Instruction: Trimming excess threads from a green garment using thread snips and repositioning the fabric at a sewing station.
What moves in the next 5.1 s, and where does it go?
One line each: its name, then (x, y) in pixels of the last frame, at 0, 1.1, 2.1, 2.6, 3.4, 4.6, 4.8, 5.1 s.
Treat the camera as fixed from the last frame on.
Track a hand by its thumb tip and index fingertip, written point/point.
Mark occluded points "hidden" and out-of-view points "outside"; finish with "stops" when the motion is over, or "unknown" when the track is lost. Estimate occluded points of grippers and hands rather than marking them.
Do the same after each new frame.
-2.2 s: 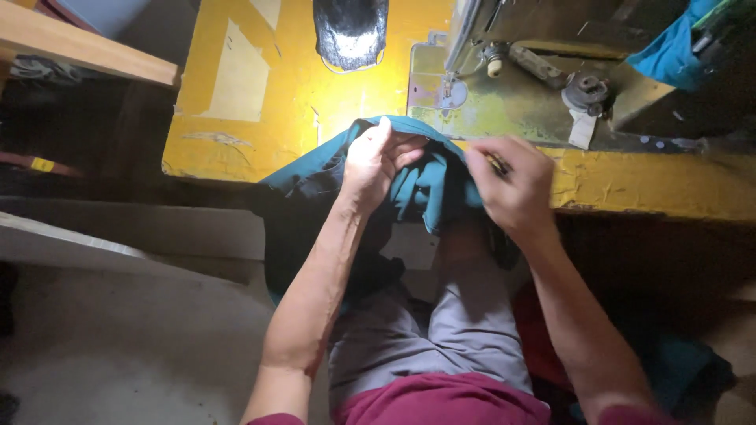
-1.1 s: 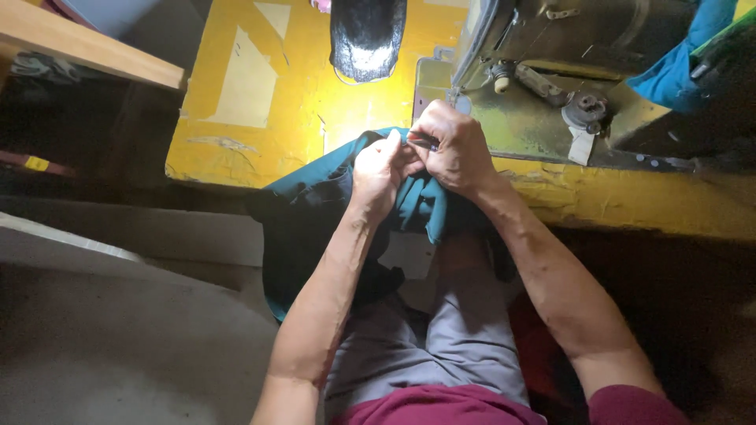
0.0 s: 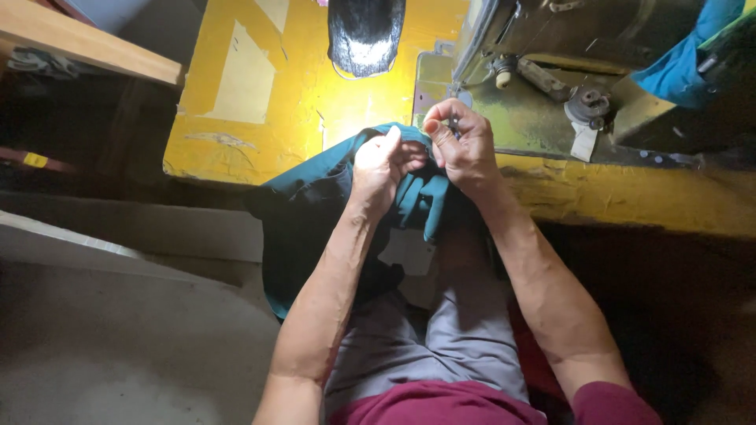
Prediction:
dark green garment: (360, 210) (369, 208) (380, 224) (376, 222) (374, 215) (374, 218) (373, 223) (368, 226)
small thread snips: (452, 126) (614, 174) (518, 150) (467, 138) (425, 147) (470, 140) (464, 154) (432, 155)
left hand: (397, 126)/(400, 144) (373, 127)/(395, 128) (405, 145)/(412, 151) (398, 137)/(401, 144) (382, 137)/(388, 144) (377, 136)/(380, 132) (387, 146)/(388, 143) (395, 149)/(392, 151)
right hand: (423, 121)/(423, 126) (575, 156)/(591, 188) (448, 157)/(451, 170) (430, 138)/(440, 150) (401, 142)/(402, 146) (435, 135)/(433, 144) (434, 147)/(433, 156) (403, 159)/(405, 155)

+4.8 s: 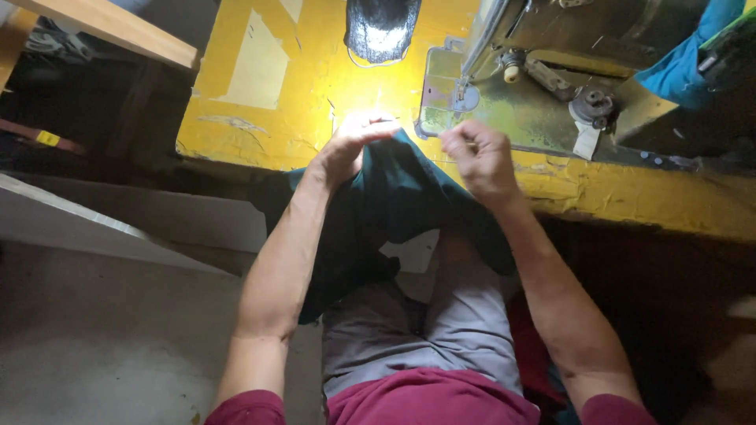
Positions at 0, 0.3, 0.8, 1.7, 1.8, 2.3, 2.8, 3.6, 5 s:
small thread snips: (471, 145) (441, 143) (441, 151) (440, 162) (444, 156) (468, 121) hidden hidden (416, 145)
left hand: (397, 135)/(398, 132) (406, 137)/(402, 139) (392, 126)/(388, 135) (389, 121)/(391, 123) (386, 119)/(388, 126) (398, 150)/(404, 136) (394, 139)/(398, 134) (399, 125)/(404, 154) (393, 135)/(405, 148)
right hand: (443, 137)/(441, 146) (413, 146)/(415, 142) (440, 128)/(434, 147) (410, 169)/(421, 164) (417, 166)/(426, 162) (429, 135)/(435, 139) (408, 120)/(411, 125) (431, 141)/(431, 144) (402, 141)/(405, 142)

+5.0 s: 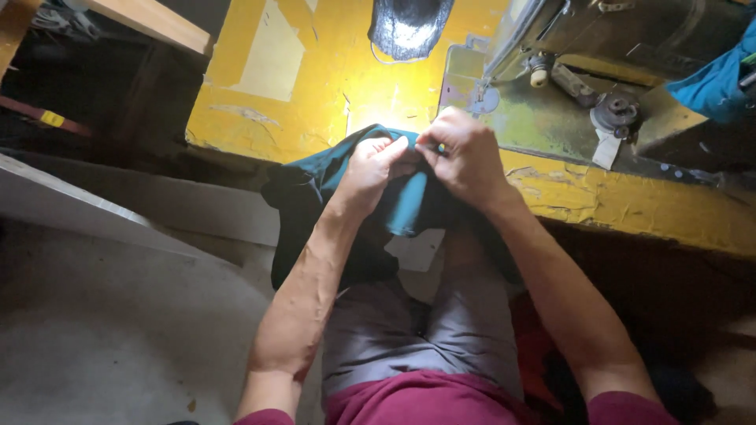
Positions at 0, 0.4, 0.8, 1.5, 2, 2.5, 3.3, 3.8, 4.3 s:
dark green garment: (384, 210) (374, 209) (377, 208) (376, 208) (377, 208) (381, 201) (372, 200) (379, 201) (385, 207)
small thread snips: (435, 148) (473, 139) (430, 150) (427, 152) (446, 150) (486, 146) (429, 129) (435, 158) (461, 161)
left hand: (411, 136)/(422, 149) (398, 136)/(413, 148) (403, 136)/(415, 152) (403, 132)/(405, 154) (405, 138)/(411, 156) (388, 119)/(392, 138) (394, 134)/(399, 135) (394, 138)/(402, 136) (400, 114)/(395, 126)
right hand: (420, 142)/(423, 144) (446, 131)/(446, 141) (416, 146)/(417, 146) (417, 150)/(419, 145) (423, 150)/(420, 151) (456, 148)/(471, 129) (404, 137)/(402, 126) (412, 160)/(423, 146) (434, 163)/(431, 157)

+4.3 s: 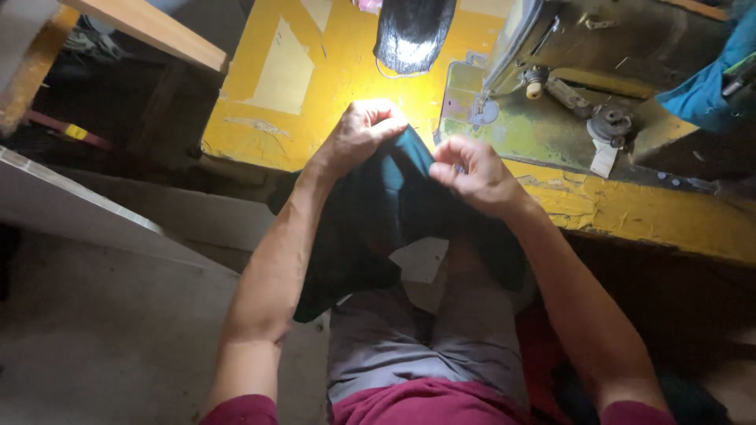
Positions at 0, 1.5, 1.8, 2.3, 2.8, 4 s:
small thread snips: (459, 169) (466, 139) (426, 141) (471, 133) (491, 155) hidden
left hand: (402, 125)/(397, 136) (419, 116)/(411, 128) (418, 121)/(411, 136) (420, 129)/(419, 131) (400, 131)/(406, 119) (421, 149)/(422, 138)
right hand: (434, 171)/(431, 165) (435, 131)/(431, 123) (422, 136)/(422, 136) (442, 133)/(442, 139) (465, 142)/(464, 140) (454, 155)/(453, 154)

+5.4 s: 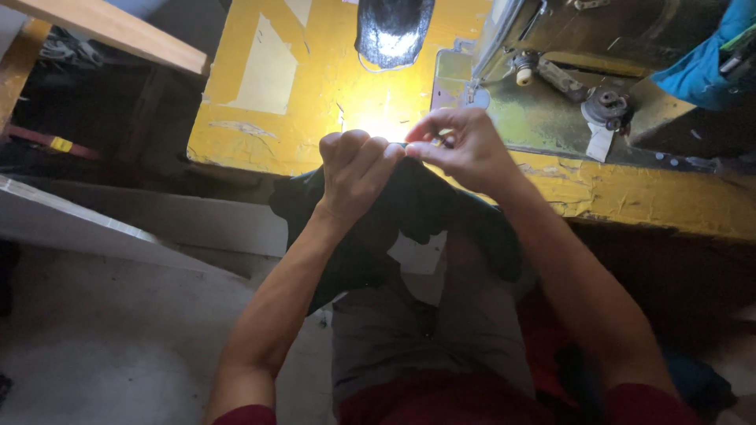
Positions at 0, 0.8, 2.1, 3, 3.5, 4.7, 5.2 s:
small thread snips: (442, 139) (480, 153) (441, 135) (426, 142) (417, 145) hidden (446, 170)
left hand: (408, 144)/(395, 155) (386, 126)/(385, 133) (396, 130)/(392, 138) (391, 131)/(391, 133) (392, 127)/(384, 139) (386, 131)/(389, 118) (401, 136)/(404, 152)
right hand: (413, 143)/(409, 136) (444, 157)/(446, 152) (421, 132)/(416, 125) (416, 143)/(413, 145) (395, 139)/(399, 135) (424, 139)/(425, 131) (426, 156)/(431, 161)

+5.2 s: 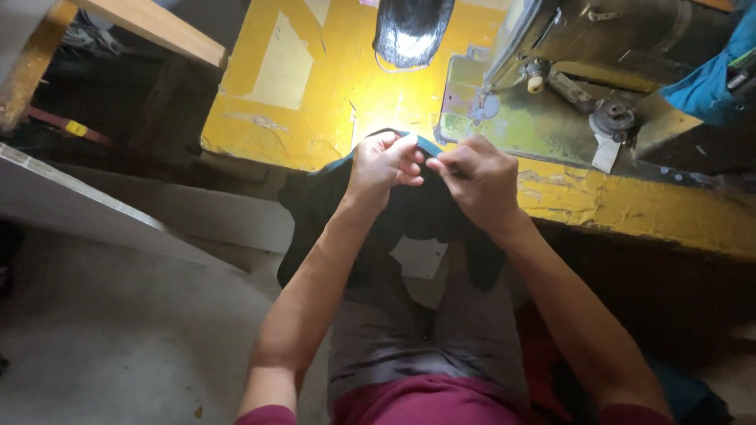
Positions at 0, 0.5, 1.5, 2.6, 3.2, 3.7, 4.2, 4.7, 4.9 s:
dark green garment: (392, 210) (395, 211) (390, 204) (413, 215) (407, 215) (485, 192) (459, 190) stops
small thread snips: (457, 172) (431, 128) hidden hidden hidden (656, 162) (589, 185) (467, 128) (458, 125)
left hand: (414, 136)/(416, 152) (414, 142)/(422, 150) (410, 142)/(418, 150) (415, 168)/(420, 159) (375, 125)/(390, 108) (441, 122)/(421, 134) (435, 138)/(433, 138) stops
right hand: (438, 158)/(443, 162) (420, 142)/(418, 145) (432, 133)/(431, 136) (456, 159)/(455, 160) (486, 250)/(480, 244) (622, 155)/(632, 163) (550, 172)/(555, 174) (442, 134)/(440, 137) (446, 133)/(445, 139)

